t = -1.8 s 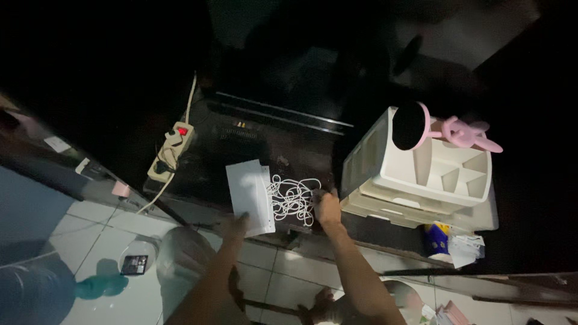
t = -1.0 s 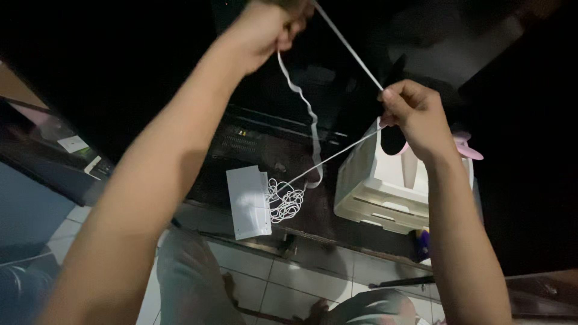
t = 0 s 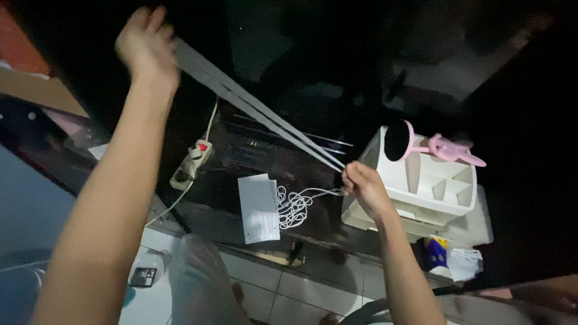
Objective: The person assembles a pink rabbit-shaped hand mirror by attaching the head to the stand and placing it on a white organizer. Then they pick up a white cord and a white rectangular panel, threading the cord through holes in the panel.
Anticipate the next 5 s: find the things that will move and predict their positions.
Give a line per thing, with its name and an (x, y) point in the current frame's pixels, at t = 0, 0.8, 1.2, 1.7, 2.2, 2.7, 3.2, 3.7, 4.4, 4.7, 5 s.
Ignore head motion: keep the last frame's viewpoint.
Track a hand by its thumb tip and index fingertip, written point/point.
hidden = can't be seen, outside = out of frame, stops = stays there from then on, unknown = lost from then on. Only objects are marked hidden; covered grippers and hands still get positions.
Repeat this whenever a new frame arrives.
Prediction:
white cord: (271, 122) (301, 186) (322, 214) (322, 224) (318, 205) (315, 166) (326, 187) (327, 223) (335, 224) (332, 220) (353, 225)
left hand: (135, 24)/(144, 20) (251, 153)/(255, 161) (310, 196)/(302, 189) (319, 187)/(323, 200) (321, 171)/(324, 180) (286, 100)/(293, 108) (327, 157)/(331, 164) (300, 164)/(285, 168) (321, 231)/(325, 243) (302, 227)/(306, 241) (299, 222)/(302, 237)
right hand: (346, 162)/(344, 175) (360, 208)/(356, 219) (343, 194)/(337, 193) (331, 196)/(324, 197) (338, 188)/(331, 191) (358, 196)/(352, 202) (325, 196)/(328, 186) (359, 208)/(348, 219) (365, 194)/(353, 197) (404, 197)/(389, 200) (448, 214)/(436, 212)

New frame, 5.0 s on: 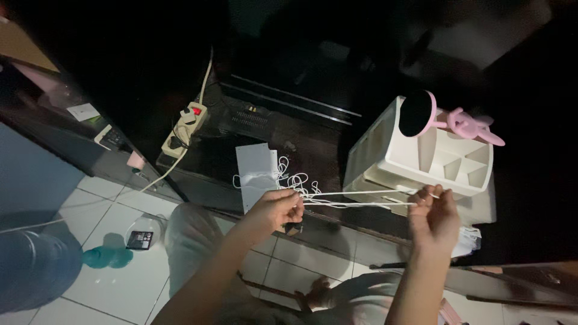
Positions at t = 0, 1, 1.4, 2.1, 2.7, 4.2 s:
white cord: (352, 199) (317, 208) (351, 212) (455, 233) (318, 205) (353, 200)
white rectangular panel with corner holes: (255, 176) (255, 176) (255, 176) (255, 176) (252, 176) (327, 241)
left hand: (297, 194)/(299, 209) (343, 186)/(342, 191) (277, 177)/(275, 168) (305, 153)/(291, 139) (249, 180)/(241, 182) (331, 211)/(333, 194)
right hand: (453, 191)/(441, 189) (341, 197)/(340, 180) (481, 204)/(478, 209) (505, 197)/(495, 194) (322, 186)/(322, 190) (347, 203)/(350, 191)

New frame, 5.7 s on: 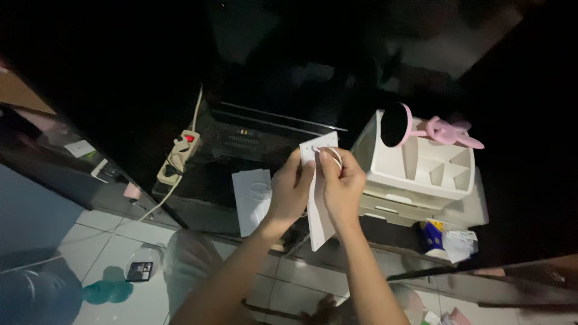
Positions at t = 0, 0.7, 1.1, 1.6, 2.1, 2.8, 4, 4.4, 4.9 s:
white cord: (332, 155) (324, 155) (324, 159) (331, 158) (332, 161) (327, 169) (333, 172) stops
left hand: (309, 163)/(310, 153) (309, 167)/(306, 152) (311, 171)/(307, 152) (313, 175)/(311, 155) (316, 174)/(316, 160) (316, 169)/(308, 167) (318, 170)/(313, 163) stops
right hand: (323, 155)/(321, 152) (317, 156)/(316, 156) (316, 159)/(318, 158) (323, 159)/(322, 162) (325, 162)/(322, 162) (320, 170)/(317, 164) (325, 170)/(324, 166) (326, 171)/(325, 169) (327, 174)/(325, 170)

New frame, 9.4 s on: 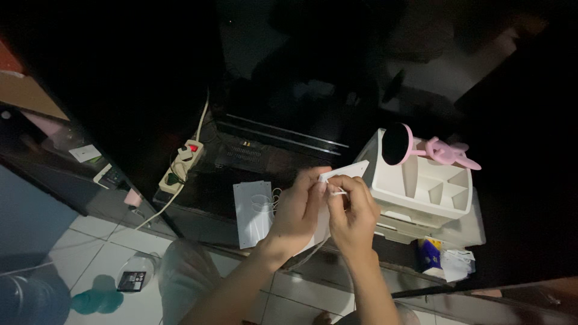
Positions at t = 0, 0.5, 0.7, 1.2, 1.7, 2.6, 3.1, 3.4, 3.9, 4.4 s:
white cord: (337, 191) (351, 194) (350, 193) (342, 193) (339, 189) (329, 190) (331, 192) (343, 193) (359, 205) (369, 213)
white rectangular panel with corner holes: (323, 213) (325, 218) (329, 222) (326, 218) (325, 215) (322, 216) (323, 216) (327, 221) (334, 217) (342, 217)
left hand: (321, 183)/(328, 170) (323, 186)/(335, 170) (332, 193)/(337, 173) (329, 187)/(332, 176) (326, 187)/(328, 174) (328, 190)/(323, 174) (328, 189)/(323, 174) (325, 192)/(332, 174) (341, 187)/(349, 168) (350, 206)/(356, 176)
right hand: (331, 186)/(333, 182) (340, 189)/(341, 186) (342, 191)/(342, 186) (334, 190)/(335, 187) (335, 188)/(336, 183) (330, 190)/(332, 183) (331, 189)/(331, 184) (336, 191)/(338, 185) (345, 205)/(353, 192) (353, 199)/(357, 196)

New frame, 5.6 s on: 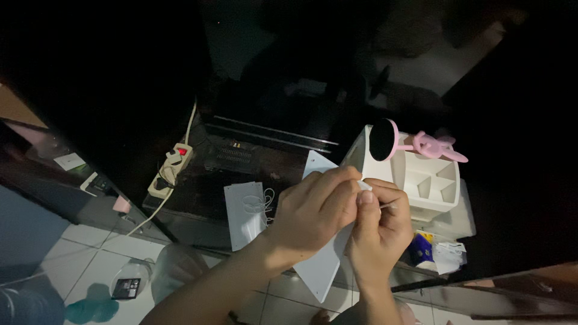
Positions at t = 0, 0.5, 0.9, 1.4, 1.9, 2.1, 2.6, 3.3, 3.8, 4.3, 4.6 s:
white cord: (385, 206) (388, 200) (351, 185) (334, 183) (323, 185) (301, 183) (294, 218) (348, 184) (358, 197) (350, 239) (355, 206)
white rectangular panel with corner holes: (325, 235) (329, 230) (336, 216) (329, 219) (320, 219) (321, 220) (321, 206) (334, 216) (341, 219) (346, 219) (342, 220)
left hand: (362, 195)/(352, 188) (363, 191)/(357, 183) (337, 186)/(334, 175) (298, 170)/(309, 174) (264, 165)/(275, 170) (219, 156)/(226, 167) (298, 190)/(309, 199) (317, 211)/(328, 192) (333, 236)/(344, 192) (335, 250)/(342, 197) (327, 251)/(337, 199)
right hand: (369, 193)/(366, 193) (373, 188)/(368, 189) (366, 189)/(366, 187) (356, 188)/(355, 189) (352, 188)/(352, 192) (353, 189)/(353, 195) (291, 227)/(297, 213) (354, 193)/(357, 187) (366, 199)/(367, 200) (364, 207)/(370, 203) (361, 214)/(366, 207)

